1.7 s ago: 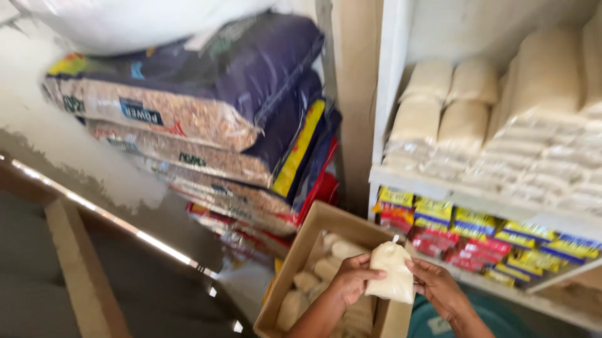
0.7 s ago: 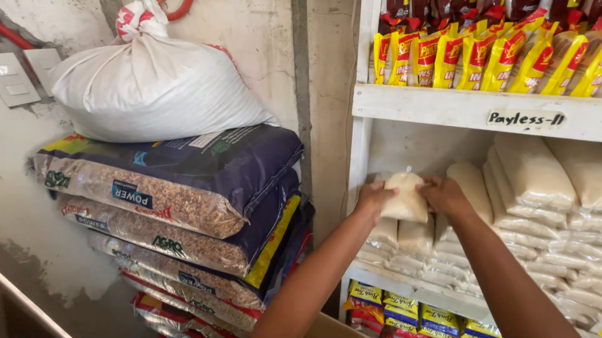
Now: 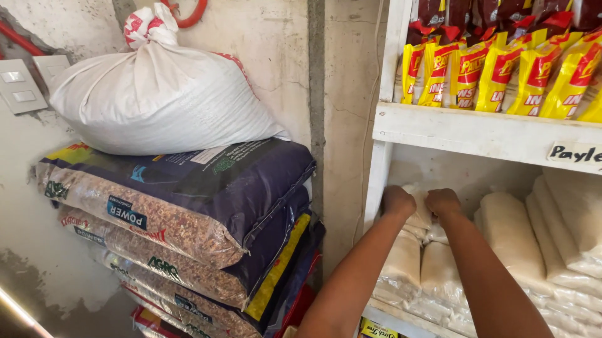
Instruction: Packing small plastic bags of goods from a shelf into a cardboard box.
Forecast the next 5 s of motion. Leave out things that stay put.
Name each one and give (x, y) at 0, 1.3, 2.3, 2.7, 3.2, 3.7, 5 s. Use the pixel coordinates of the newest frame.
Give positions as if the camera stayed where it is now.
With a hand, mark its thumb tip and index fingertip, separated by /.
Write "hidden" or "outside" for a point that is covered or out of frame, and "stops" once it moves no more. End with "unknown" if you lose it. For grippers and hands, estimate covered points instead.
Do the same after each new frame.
left hand: (407, 200)/(402, 201) (424, 217)/(417, 196) outside outside outside outside outside
right hand: (427, 203)/(423, 206) (444, 200)/(433, 182) outside outside outside outside outside

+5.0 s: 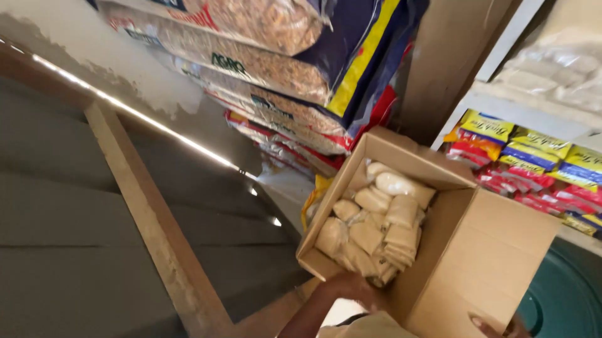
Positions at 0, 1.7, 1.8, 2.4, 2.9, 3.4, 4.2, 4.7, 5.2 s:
small plastic bag of sugar: (402, 211) (416, 228) (436, 238) (451, 275) (468, 290) (458, 290) (437, 287) (452, 313) outside
left hand: (372, 307)/(365, 298) (419, 251)/(428, 221) (430, 261)/(439, 223) (463, 297)/(463, 254) (468, 324)/(477, 280) (457, 318)/(472, 291) (443, 295)/(447, 266) (459, 311)/(461, 280) outside/(472, 310)
right hand: (499, 323)/(538, 309) (472, 260)/(482, 238) (471, 252)/(479, 229) (451, 275)/(462, 245) (477, 281)/(484, 261) (462, 296)/(474, 266) (444, 286)/(446, 273) (519, 324)/(510, 305) (504, 311)/(489, 287)

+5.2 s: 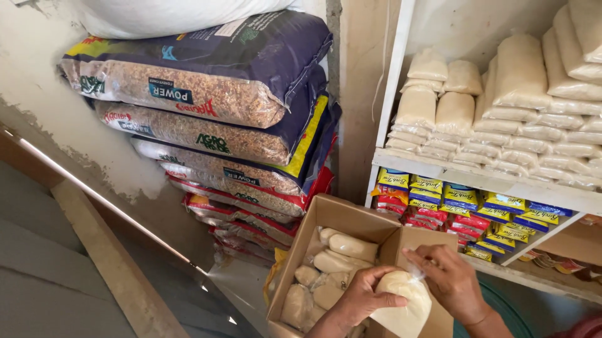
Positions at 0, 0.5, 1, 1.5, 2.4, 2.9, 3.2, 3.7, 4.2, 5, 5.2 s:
small plastic bag of sugar: (403, 300) (402, 290) (393, 278) (396, 285) (390, 270) (398, 242) (410, 204) (458, 67) (463, 65) (462, 82) (455, 78)
left hand: (404, 301)/(406, 277) (408, 297)/(405, 276) (396, 274)/(396, 257) (405, 274)/(390, 242) (388, 265)/(389, 253) (395, 254)/(391, 228) (402, 206)/(403, 195) (451, 65)/(444, 65) (456, 65)/(444, 65) (450, 62)/(445, 54) (446, 68)/(440, 55)
right hand: (424, 270)/(407, 248) (426, 283)/(411, 264) (417, 286)/(401, 278) (406, 282)/(403, 275) (403, 273)/(396, 264) (415, 242)/(408, 236) (427, 198)/(418, 205) (474, 60)/(483, 51) (480, 55)/(487, 48) (460, 71)/(462, 58) (461, 92)/(459, 54)

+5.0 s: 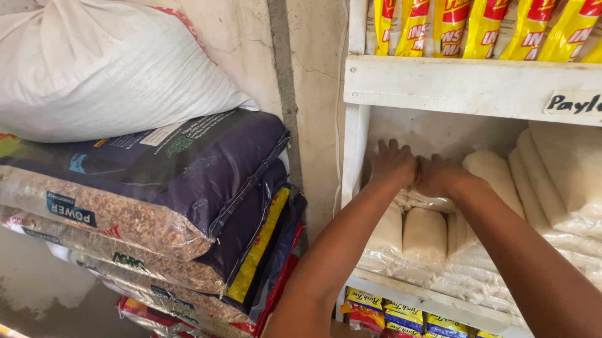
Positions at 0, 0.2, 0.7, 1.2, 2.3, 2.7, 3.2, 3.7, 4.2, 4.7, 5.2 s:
small plastic bag of sugar: (425, 190) (418, 185) (417, 185) (422, 178) hidden hidden hidden hidden (432, 178) stops
left hand: (410, 169)/(404, 159) (407, 173)/(400, 157) (405, 174)/(405, 159) (404, 175)/(404, 157) outside outside outside outside outside outside outside
right hand: (421, 179)/(423, 163) (426, 202)/(419, 159) (436, 199)/(407, 166) (426, 198)/(420, 165) outside outside outside outside outside outside outside

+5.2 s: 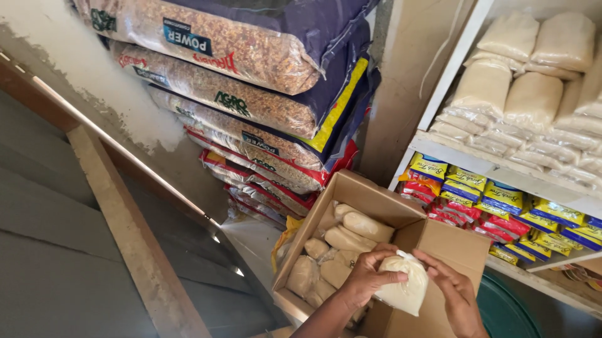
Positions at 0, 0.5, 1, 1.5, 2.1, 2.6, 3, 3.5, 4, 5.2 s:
small plastic bag of sugar: (402, 284) (404, 288) (395, 279) (394, 276) (405, 260) (423, 226) (442, 204) (518, 87) (511, 24) (509, 18)
left hand: (405, 278)/(405, 263) (408, 273)/(409, 251) (392, 266)/(390, 250) (391, 274)/(388, 248) (400, 261)/(402, 246) (418, 224)/(420, 210) (437, 194)/(441, 188) (517, 70)/(513, 68) (514, 3)/(497, 6) (540, 18)/outside
right hand: (428, 273)/(418, 257) (415, 277)/(412, 262) (407, 279)/(399, 272) (403, 279)/(399, 270) (419, 249)/(410, 247) (441, 212)/(432, 210) (461, 191)/(451, 192) (562, 65)/(552, 68) outside (532, 19)/(528, 11)

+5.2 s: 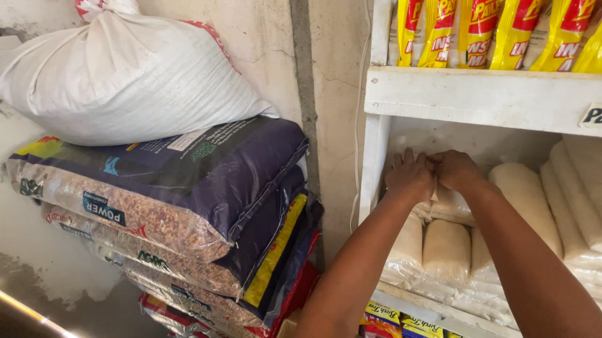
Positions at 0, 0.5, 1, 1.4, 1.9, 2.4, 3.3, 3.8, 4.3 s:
left hand: (434, 175)/(422, 153) (433, 174)/(422, 152) (422, 263)/(427, 243) outside outside outside outside outside outside
right hand: (433, 169)/(429, 162) (444, 169)/(436, 156) (447, 229)/(427, 216) outside outside outside outside outside outside

